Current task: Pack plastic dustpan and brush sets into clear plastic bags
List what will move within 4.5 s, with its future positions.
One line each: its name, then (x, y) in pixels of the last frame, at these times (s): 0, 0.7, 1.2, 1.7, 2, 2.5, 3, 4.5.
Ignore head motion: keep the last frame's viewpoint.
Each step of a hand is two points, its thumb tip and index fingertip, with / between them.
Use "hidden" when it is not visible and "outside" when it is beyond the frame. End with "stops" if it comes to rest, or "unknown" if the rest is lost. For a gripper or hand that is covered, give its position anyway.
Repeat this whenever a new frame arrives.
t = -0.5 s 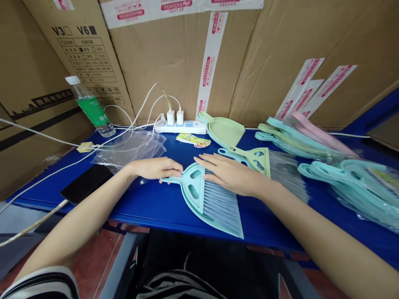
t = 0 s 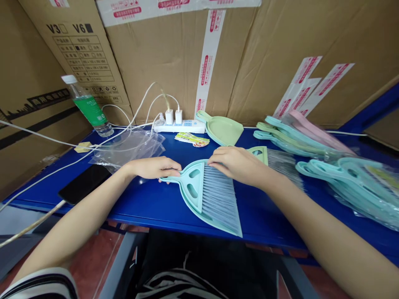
yellow printed label card: (191, 139) (191, 139) (191, 139) (191, 139) (191, 139) (197, 140) (199, 140) (212, 189)
left hand: (183, 177)/(171, 180) (182, 177)/(170, 180) (182, 178)/(168, 180) (179, 178)/(170, 180) (184, 154)/(180, 156) (192, 145)/(193, 142) (189, 141)/(190, 145) (209, 194)/(211, 194)
right hand: (210, 163)/(211, 170) (212, 163)/(214, 169) (219, 163)/(220, 171) (221, 162)/(222, 170) (224, 159)/(222, 166) (209, 164)/(210, 168) (218, 160)/(217, 168) (231, 162)/(230, 170)

